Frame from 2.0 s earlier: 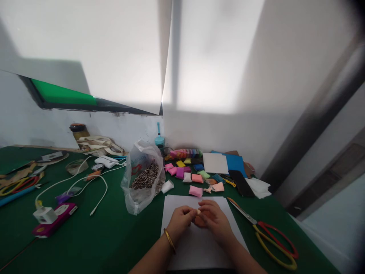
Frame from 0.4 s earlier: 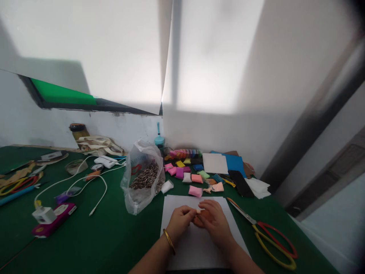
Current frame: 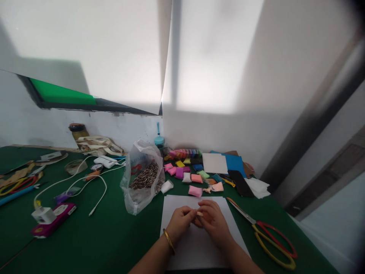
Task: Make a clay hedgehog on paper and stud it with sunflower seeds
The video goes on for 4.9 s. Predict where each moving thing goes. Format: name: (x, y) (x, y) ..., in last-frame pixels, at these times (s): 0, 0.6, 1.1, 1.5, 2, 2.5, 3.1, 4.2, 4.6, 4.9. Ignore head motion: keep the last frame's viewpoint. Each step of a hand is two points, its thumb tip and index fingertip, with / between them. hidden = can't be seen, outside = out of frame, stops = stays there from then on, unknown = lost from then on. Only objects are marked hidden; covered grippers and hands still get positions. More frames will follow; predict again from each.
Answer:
left hand: (198, 209)/(199, 218) (198, 210)/(198, 216) (199, 213)/(199, 217) (198, 211)/(199, 216) (198, 212)/(198, 217) (198, 211)/(197, 217) (199, 213)/(197, 217) (190, 203)/(197, 216) stops

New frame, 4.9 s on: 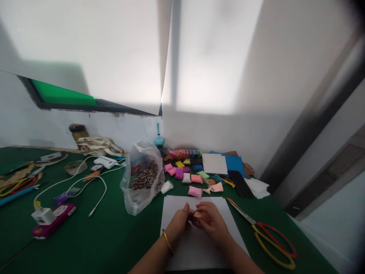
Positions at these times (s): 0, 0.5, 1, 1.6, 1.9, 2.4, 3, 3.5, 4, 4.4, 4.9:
small peach clay piece: (198, 215) (196, 212) (197, 214) (197, 212) (198, 210) (197, 211) (198, 211) (197, 211) (198, 209) (191, 211) hidden
left hand: (188, 202)/(201, 220) (195, 210)/(194, 219) (195, 209)/(196, 218) (193, 207)/(195, 214) (197, 213)/(197, 208) (195, 210)/(195, 208) (198, 211)/(195, 211) (198, 212)/(196, 210) (195, 213)/(192, 210) (192, 213)/(192, 208) (192, 210)/(194, 211)
right hand: (198, 218)/(197, 211) (199, 218)/(198, 209) (199, 216)/(197, 212) (200, 214)/(199, 210) (201, 213)/(200, 210) (201, 214)/(199, 210) (201, 213)/(201, 210) (200, 215)/(198, 214) (208, 211)/(203, 208) stops

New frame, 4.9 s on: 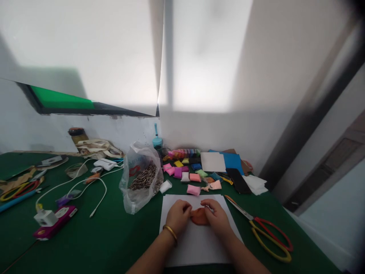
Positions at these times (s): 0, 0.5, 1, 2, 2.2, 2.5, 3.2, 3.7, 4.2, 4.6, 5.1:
left hand: (190, 208)/(192, 209) (190, 214)/(193, 212) (188, 213)/(191, 214) (195, 212)/(191, 200) (195, 213)/(190, 202) (194, 211)/(191, 203) (195, 211)/(194, 212) (158, 188)/(158, 187) (195, 209)/(196, 210) (193, 206)/(194, 210) (197, 211)/(196, 216)
right hand: (208, 208)/(202, 204) (205, 210)/(199, 207) (203, 212)/(197, 211) (195, 215)/(193, 208) (195, 215)/(193, 210) (196, 214)/(194, 207) (196, 213)/(196, 212) (198, 208)/(197, 207) (196, 211)/(195, 210) (196, 214)/(194, 207) (194, 216)/(192, 213)

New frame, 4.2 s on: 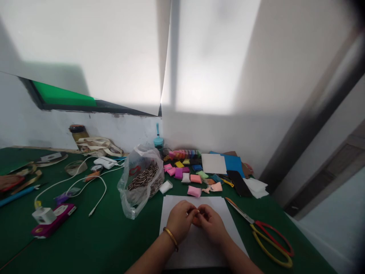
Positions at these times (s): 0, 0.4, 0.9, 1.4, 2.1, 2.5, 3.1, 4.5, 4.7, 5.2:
left hand: (196, 211)/(197, 212) (194, 207)/(194, 211) (198, 212)/(197, 217) (196, 211)/(196, 216) (197, 211)/(196, 216) (191, 203)/(195, 216) (197, 211)/(196, 218) stops

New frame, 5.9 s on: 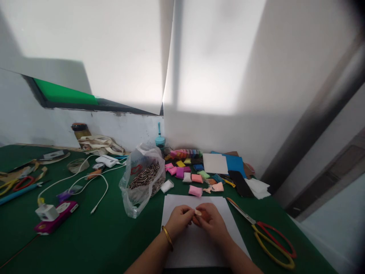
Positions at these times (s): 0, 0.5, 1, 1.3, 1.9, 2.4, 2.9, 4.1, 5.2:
small peach clay piece: (198, 212) (196, 210) (195, 210) (191, 217) (191, 216) (191, 217) (189, 217) (192, 210) (192, 210)
flat brown clay oval: (201, 218) (201, 218) (201, 218) (201, 218) (201, 218) (201, 218) (201, 218) (205, 212) (205, 211)
white paper sheet: (201, 231) (201, 231) (201, 231) (201, 231) (201, 231) (201, 231) (201, 231) (200, 222) (200, 222)
left hand: (196, 210)/(197, 217) (197, 209)/(196, 215) (194, 207)/(194, 213) (191, 214)/(189, 219) (191, 215)/(188, 220) (190, 214)/(187, 219) (185, 219)/(189, 215) (192, 210)/(191, 210) (192, 212)/(195, 210)
right hand: (198, 215)/(197, 210) (199, 212)/(198, 210) (199, 213)/(198, 211) (206, 208)/(203, 206) (212, 204)/(208, 202) (202, 220)/(194, 216) (202, 221)/(193, 216) (219, 211)/(211, 201) (219, 210)/(211, 202)

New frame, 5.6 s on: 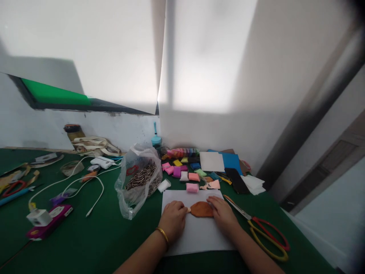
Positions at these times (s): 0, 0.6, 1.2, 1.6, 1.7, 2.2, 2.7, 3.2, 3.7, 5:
left hand: (186, 213)/(190, 212) (187, 210)/(184, 213) (187, 215)/(190, 215) (186, 214)/(190, 212) (186, 214)/(189, 213) (181, 210)/(183, 212) (182, 212)/(187, 211) (180, 213)/(190, 209) (180, 211)/(190, 207) (194, 228)/(203, 218)
right hand: (216, 209)/(207, 200) (200, 220)/(189, 209) (202, 222)/(189, 211) (202, 221)/(189, 209) (201, 220)/(188, 209) (197, 220)/(186, 211) (199, 222)/(186, 212) (211, 210)/(202, 201) (211, 211)/(201, 202) (209, 214)/(202, 201)

